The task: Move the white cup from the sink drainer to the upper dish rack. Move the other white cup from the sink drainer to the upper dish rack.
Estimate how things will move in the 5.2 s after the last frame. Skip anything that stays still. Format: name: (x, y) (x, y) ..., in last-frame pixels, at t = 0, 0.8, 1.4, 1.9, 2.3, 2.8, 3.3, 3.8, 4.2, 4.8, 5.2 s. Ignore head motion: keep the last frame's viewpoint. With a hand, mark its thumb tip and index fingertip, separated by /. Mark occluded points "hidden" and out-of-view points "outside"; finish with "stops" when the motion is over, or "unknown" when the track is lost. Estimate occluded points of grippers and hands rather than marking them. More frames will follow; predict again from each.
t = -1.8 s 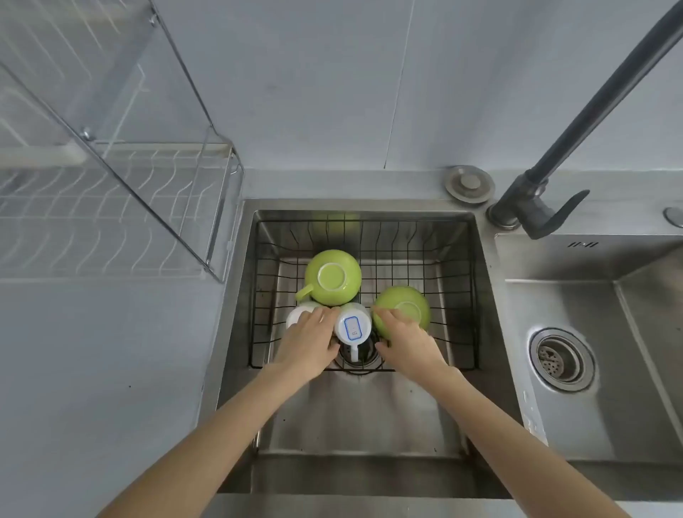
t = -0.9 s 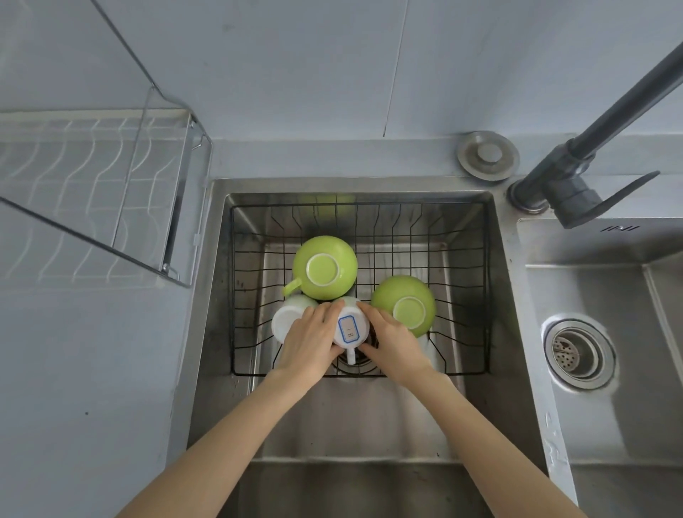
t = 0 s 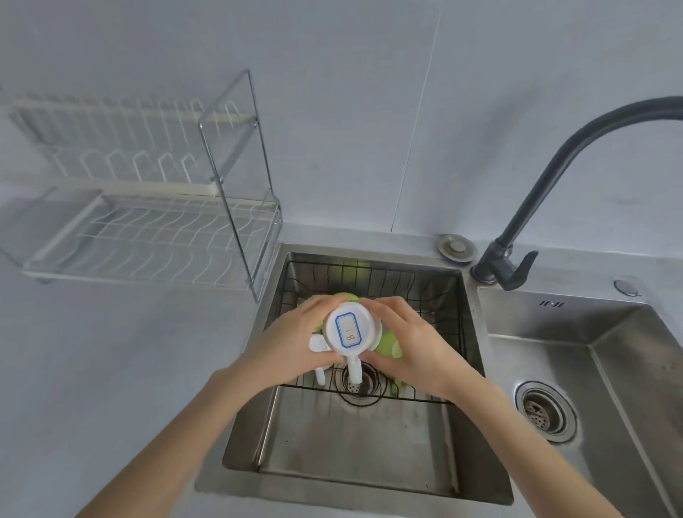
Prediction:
white mug with blue-bordered sticker: (351, 329) (144, 255) (29, 118) (134, 89) (180, 138) (182, 147) stops
left hand: (350, 355)/(354, 292) (100, 282)/(139, 192) (7, 133)/(9, 43) (120, 100)/(131, 54) (164, 143)/(178, 116) (167, 146)/(182, 120) (167, 146)/(182, 117) (108, 77)/(115, 26) (171, 89)/(176, 26) (310, 207)/(311, 153) (320, 275)/(319, 228)
right hand: (356, 355)/(355, 297) (162, 274)/(172, 205) (30, 140)/(44, 55) (125, 99)/(149, 44) (169, 141)/(197, 114) (176, 142)/(202, 124) (187, 139)/(199, 115) (154, 110)/(161, 45) (226, 141)/(237, 64) (341, 230)/(348, 165) (352, 285)/(355, 232)

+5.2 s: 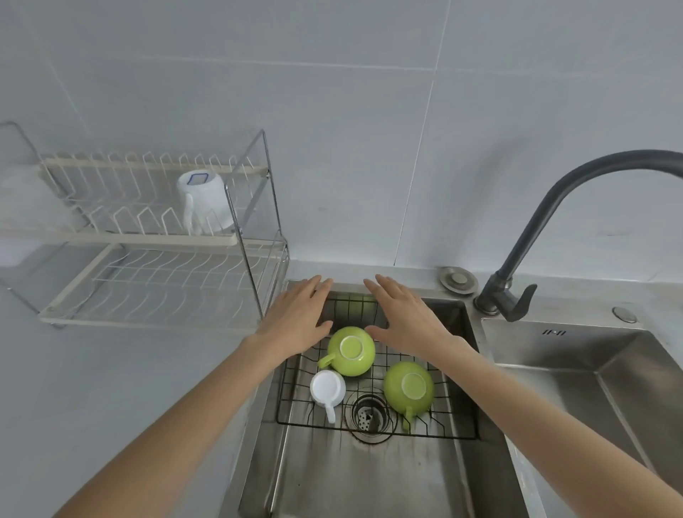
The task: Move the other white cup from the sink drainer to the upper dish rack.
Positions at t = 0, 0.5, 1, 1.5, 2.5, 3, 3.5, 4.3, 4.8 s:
plain white mug: (328, 389) (328, 389) (326, 393) (333, 392) (295, 365) (144, 331) (30, 240) (74, 158) (99, 191)
left hand: (333, 315)/(330, 270) (323, 383)/(325, 345) (323, 395)/(321, 361) (331, 393)/(329, 356) (276, 374)/(281, 320) (106, 336)/(124, 279) outside/(0, 178) (47, 153)/(65, 126) (78, 187)/(96, 163)
right hand: (364, 324)/(365, 273) (357, 382)/(349, 344) (338, 395)/(328, 358) (341, 392)/(335, 359) (288, 377)/(306, 317) (121, 343)/(154, 273) outside/(29, 173) (57, 155)/(82, 119) (87, 191)/(107, 160)

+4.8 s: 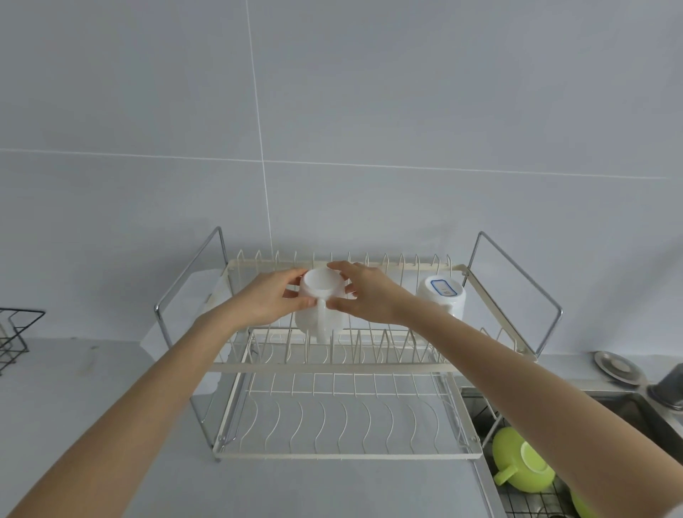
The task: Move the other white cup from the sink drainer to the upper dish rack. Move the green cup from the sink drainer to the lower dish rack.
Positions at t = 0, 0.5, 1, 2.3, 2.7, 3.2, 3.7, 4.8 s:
wide green cup: (584, 506) (584, 506) (584, 506) (584, 506) (584, 506) (584, 506) (584, 506) (605, 495)
left hand: (316, 299)/(319, 270) (315, 306)/(315, 276) (320, 293)/(311, 258) outside/(672, 303) outside/(666, 359) (677, 461)/(632, 403) (636, 485)/(588, 447) (623, 488)/(585, 470)
right hand: (325, 303)/(328, 266) (325, 310)/(326, 272) (346, 307)/(342, 261) outside outside outside/(670, 408) (642, 491)/(626, 452) (639, 483)/(625, 456)

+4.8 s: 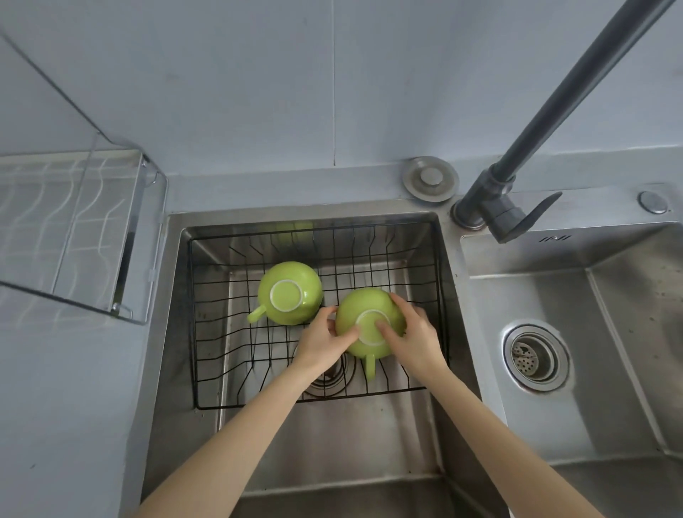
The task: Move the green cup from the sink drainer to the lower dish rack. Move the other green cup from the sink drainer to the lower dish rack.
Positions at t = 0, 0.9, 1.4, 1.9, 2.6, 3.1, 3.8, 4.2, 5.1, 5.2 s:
wide green cup: (369, 323) (255, 387) (80, 419) outside (38, 269) (51, 259) (43, 266) stops
left hand: (361, 326)/(343, 305) (213, 466)/(199, 372) (9, 509)/(0, 401) outside outside (10, 304)/(8, 237) (9, 307)/outside outside (115, 451)/(119, 361) (154, 440)/(154, 355)
right hand: (378, 320)/(390, 289) (219, 415)/(266, 342) outside/(74, 375) outside outside/(19, 217) outside/(41, 212) outside/(30, 219) outside (162, 429)/(191, 348) (200, 421)/(226, 341)

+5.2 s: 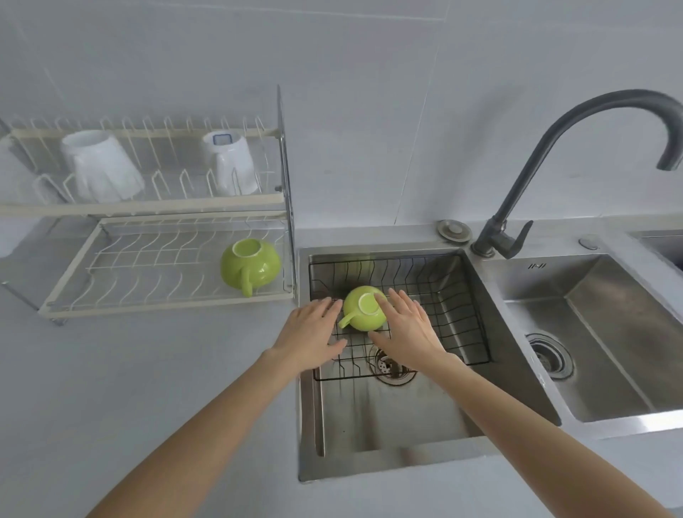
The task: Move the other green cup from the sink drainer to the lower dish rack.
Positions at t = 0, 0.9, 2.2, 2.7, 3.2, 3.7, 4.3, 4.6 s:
wide green cup: (365, 309) (369, 305) (370, 312) (384, 313) (352, 323) (253, 330) (171, 287) (171, 268)
left hand: (347, 334)/(342, 292) (375, 303)/(363, 281) (377, 289)/(362, 278) (385, 328)/(363, 285) (350, 350)/(324, 293) (234, 362)/(217, 301) (148, 307)/(137, 259) (153, 286)/(146, 248)
right hand: (367, 328)/(376, 287) (385, 315)/(392, 294) (384, 294)/(393, 292) (396, 291)/(401, 281) (345, 327)/(372, 283) (224, 340)/(267, 288) (132, 284)/(181, 246) (138, 260)/(181, 232)

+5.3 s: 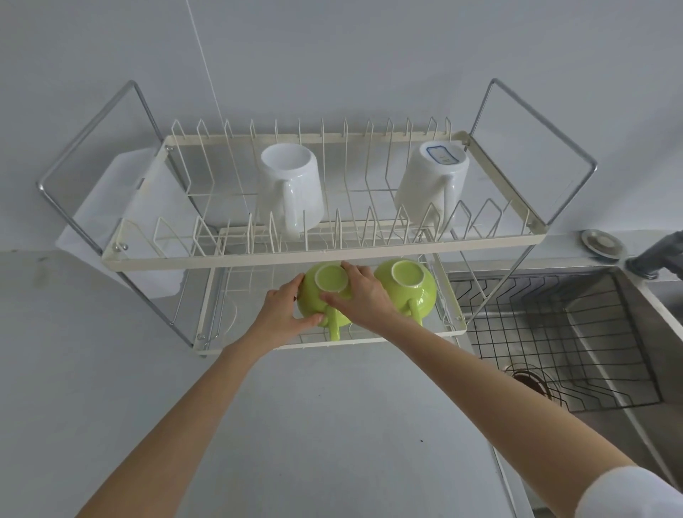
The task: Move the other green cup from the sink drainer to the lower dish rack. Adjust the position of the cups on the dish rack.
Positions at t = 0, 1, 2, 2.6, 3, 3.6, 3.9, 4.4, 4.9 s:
plain white mug: (291, 189) (291, 189) (291, 189) (291, 189) (291, 189) (291, 189) (291, 189) (319, 192) (373, 192)
wide green cup: (329, 295) (337, 295) (345, 295) (343, 301) stops
left hand: (324, 315)/(306, 274) (344, 303)/(318, 256) (351, 308)/(330, 260) (355, 322)/(336, 264) (366, 349)/(342, 280) (349, 224)/(323, 142) (322, 183)/(297, 121) (335, 176)/(327, 140) (398, 176)/(389, 140)
right hand: (320, 293)/(343, 258) (392, 302)/(407, 253) (404, 308)/(418, 260) (407, 321)/(420, 264) (438, 360)/(449, 282) (461, 226)/(473, 146) (447, 182)/(457, 120) (443, 181)/(444, 153) (435, 184)/(440, 140)

